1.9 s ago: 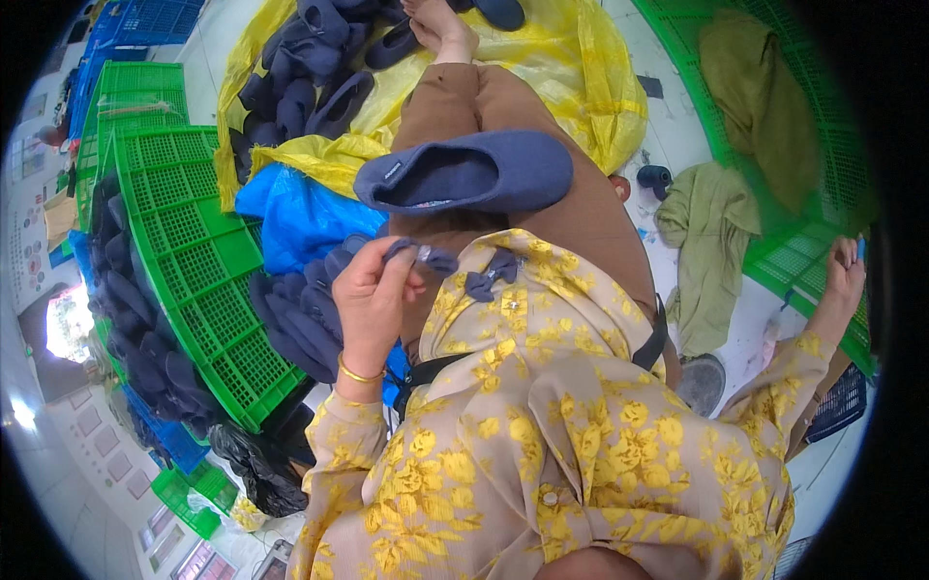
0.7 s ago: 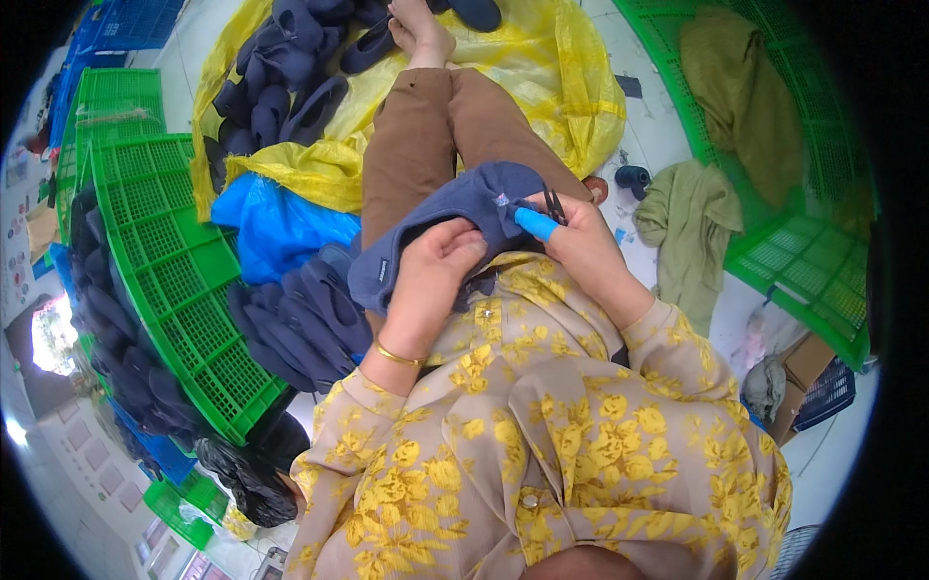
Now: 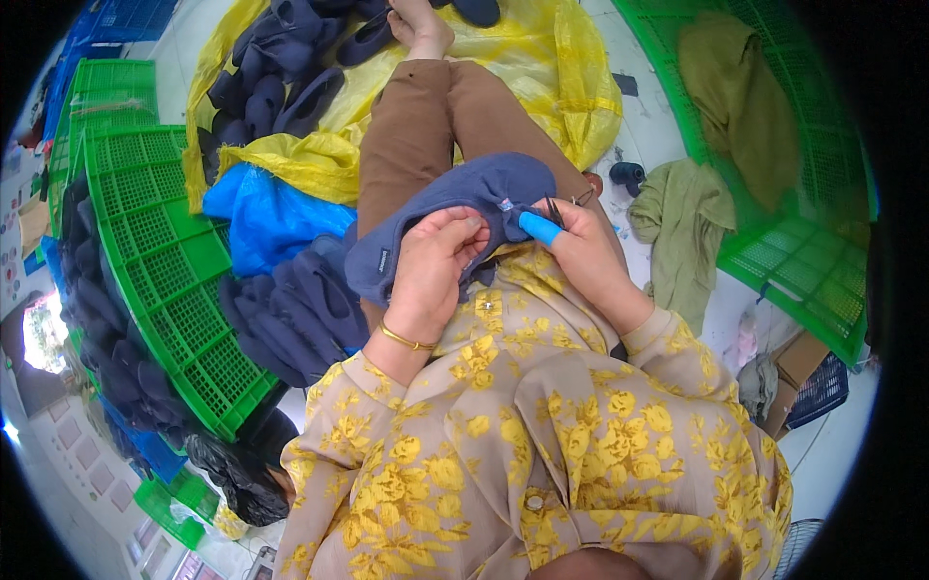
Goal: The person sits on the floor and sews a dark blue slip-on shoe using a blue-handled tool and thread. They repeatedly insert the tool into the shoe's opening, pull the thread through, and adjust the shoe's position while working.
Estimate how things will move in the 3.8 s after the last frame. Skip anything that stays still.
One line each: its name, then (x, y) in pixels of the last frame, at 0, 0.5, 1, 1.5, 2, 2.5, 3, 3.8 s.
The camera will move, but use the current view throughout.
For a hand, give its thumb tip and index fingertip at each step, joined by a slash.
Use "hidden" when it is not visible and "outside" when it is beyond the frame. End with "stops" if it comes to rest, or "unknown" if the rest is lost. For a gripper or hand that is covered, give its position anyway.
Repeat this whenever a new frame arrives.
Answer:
dark blue fabric bow: (507, 206) (505, 208) (503, 207) (501, 211) (494, 222) stops
black thread snips: (556, 213) (548, 216) (541, 217) (542, 227) (575, 229) (569, 225) (565, 223) (560, 218)
left hand: (473, 218)/(476, 214) (474, 216)/(477, 212) (481, 213)/(481, 212) (502, 206)/(488, 228) (491, 217)/(495, 222) (479, 221)/(471, 230) stops
right hand: (523, 219)/(521, 228) (521, 223)/(525, 235) (520, 225)/(527, 233) (517, 229)/(524, 234) (539, 236)/(540, 246) (521, 244)/(511, 234) (520, 242)/(509, 232) (520, 243)/(506, 226)

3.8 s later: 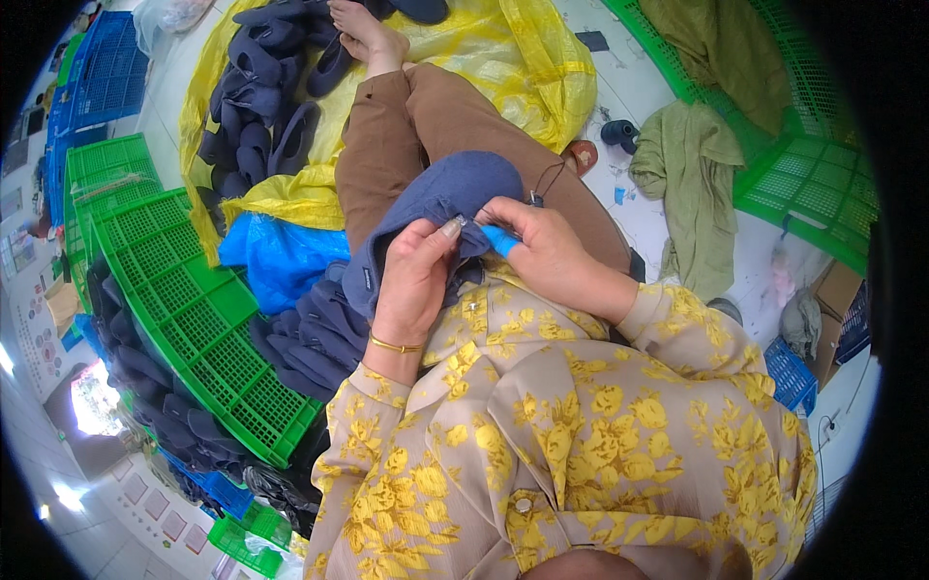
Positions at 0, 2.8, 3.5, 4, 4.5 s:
dark blue fabric bow: (462, 222) (474, 238) stops
black thread snips: (534, 203) hidden (517, 247) (513, 253) (491, 265)
left hand: (448, 229)/(449, 233) (469, 239)/(478, 227) (459, 237)/(472, 222) (460, 239)/(471, 225) (466, 237)/(466, 233)

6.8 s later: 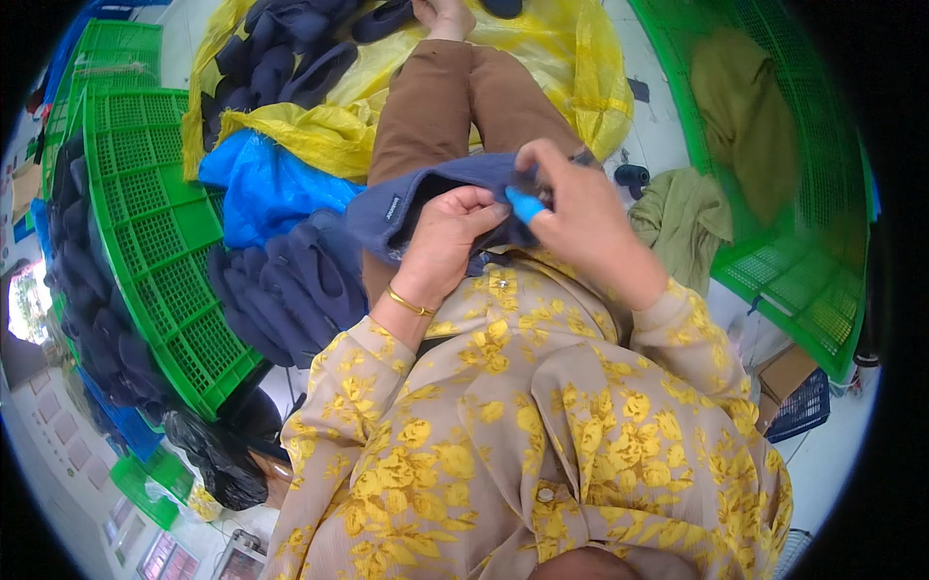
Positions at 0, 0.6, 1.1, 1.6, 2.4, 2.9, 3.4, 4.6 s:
dark blue slip-on shoe: (443, 186) (416, 204) (424, 145) (428, 181) (440, 197) (459, 196) (453, 195) (450, 199)
dark blue fabric bow: (507, 206) (487, 210) (466, 214) (460, 238) (451, 275) (456, 280) (449, 279) (448, 281)
black thread snips: (546, 188) hidden hidden hidden (518, 180) (537, 213) (521, 216) (510, 231)
sewing needle with dark thread: hidden hidden (630, 23) hidden hidden (473, 259) (467, 271) (459, 277)
left hand: (500, 209)/(504, 200) (513, 211)/(516, 207) (453, 218)/(422, 205) (429, 265)/(424, 245) (429, 284)/(436, 272) (444, 290)/(439, 277) (438, 288)/(428, 270) (442, 287)/(431, 267)
right hand: (531, 204)/(532, 171) (468, 170)/(456, 155) (684, 27)/(653, 15) (816, 106)/(808, 86) (470, 210)/(493, 222) (509, 264)/(494, 250) (502, 278)/(481, 266) (489, 280)/(467, 271)

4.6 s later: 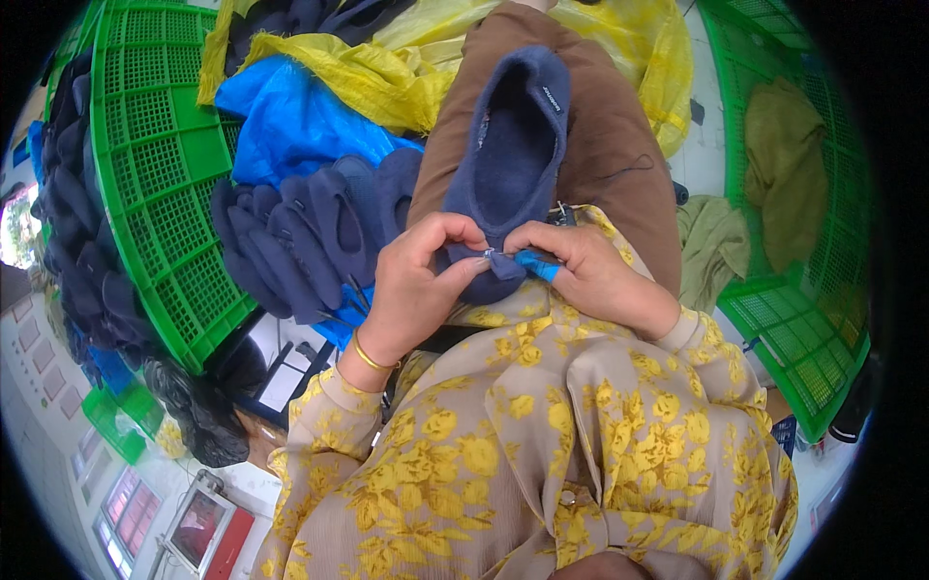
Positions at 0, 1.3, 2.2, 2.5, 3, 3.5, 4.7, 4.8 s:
dark blue slip-on shoe: (507, 171) (506, 170) (508, 165) (507, 161) (505, 144) (503, 166) stops
black thread snips: (562, 217) (556, 217) (523, 257) (498, 261) (535, 242) (572, 222) (536, 237) (536, 238)
sewing needle with dark thread: (501, 254) (498, 252) hidden hidden hidden (517, 217) (504, 233) (504, 234)
left hand: (480, 261)/(475, 239) (479, 261)/(480, 232) (479, 261)/(480, 209) (472, 259)/(478, 204) (482, 248)/(483, 218) (472, 254)/(485, 242) stops
right hand: (530, 263)/(511, 250) (529, 260)/(505, 248) (535, 258)/(510, 234) (519, 265)/(487, 236) (505, 227)/(493, 209) (540, 230)/(537, 226) (535, 249)/(512, 234) (537, 251)/(512, 237)

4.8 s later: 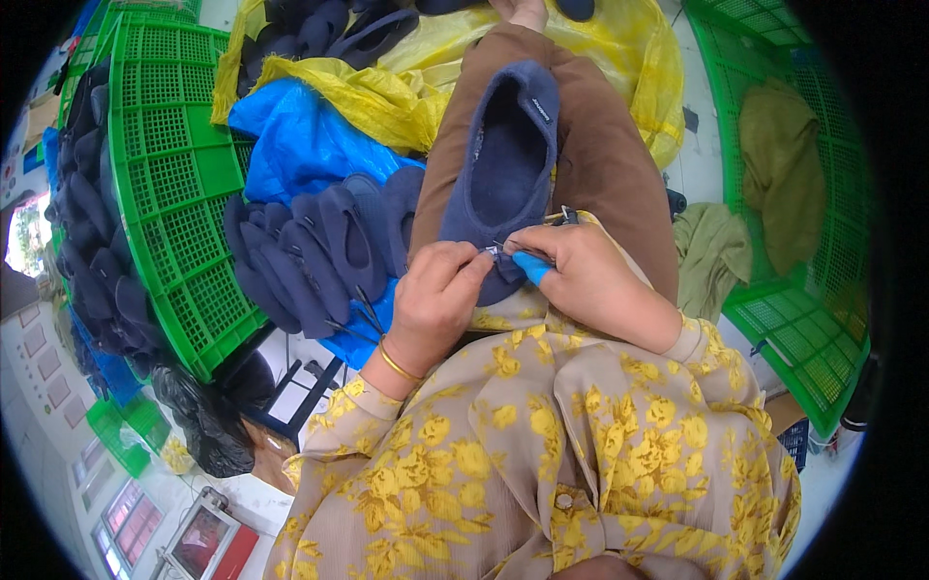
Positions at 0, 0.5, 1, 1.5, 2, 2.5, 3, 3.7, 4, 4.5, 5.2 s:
black thread snips: (534, 249) (511, 238) (515, 242) (507, 240) (485, 245) (487, 253) (609, 151) (533, 260) (512, 261) (506, 272) (520, 264)
right hand: (536, 263)/(511, 249) (528, 250)/(509, 241) (522, 245)/(499, 235) (521, 243)/(504, 225) (502, 243)/(476, 222) (492, 224)/(479, 218) (563, 176)/(556, 172) (541, 263)/(518, 254) (525, 261)/(514, 255) (529, 273)/(518, 254) (521, 263)/(505, 248)

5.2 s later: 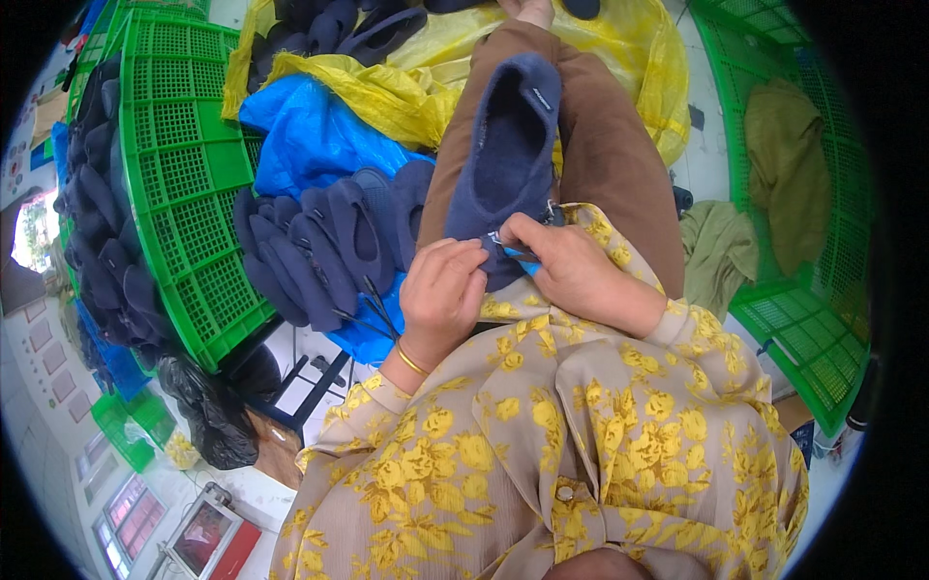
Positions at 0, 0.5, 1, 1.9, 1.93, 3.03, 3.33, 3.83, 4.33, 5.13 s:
dark blue slip-on shoe: (507, 167) (504, 166) (508, 165) (520, 158) (519, 156) (554, 184) (558, 176) (532, 196) (549, 197) (562, 201)
dark blue fabric bow: (493, 241) (493, 239) (503, 240) (507, 233) (506, 231) (565, 136) (586, 149) (579, 150) (579, 160) (591, 171)
black thread snips: (525, 255) (521, 249) (530, 241) hidden hidden (636, 172) (634, 199) (638, 197) (680, 226) hidden
left hand: (473, 265)/(479, 255) (475, 264)/(478, 254) (483, 268)/(489, 257) (501, 254)/(505, 242) (501, 255)/(505, 244) (558, 184)/(547, 169) (552, 198)/(550, 188) (540, 118)/(534, 145) (572, 136)/(569, 140) (581, 151)/(579, 149)
right hand: (526, 255)/(510, 239) (520, 252)/(510, 236) (521, 251)/(515, 227) (525, 233)/(502, 219) (521, 233)/(495, 218) (604, 159)/(603, 159) (605, 192)/(604, 188) (605, 196)/(604, 191) (650, 221)/(650, 209) (734, 266)/(731, 264)

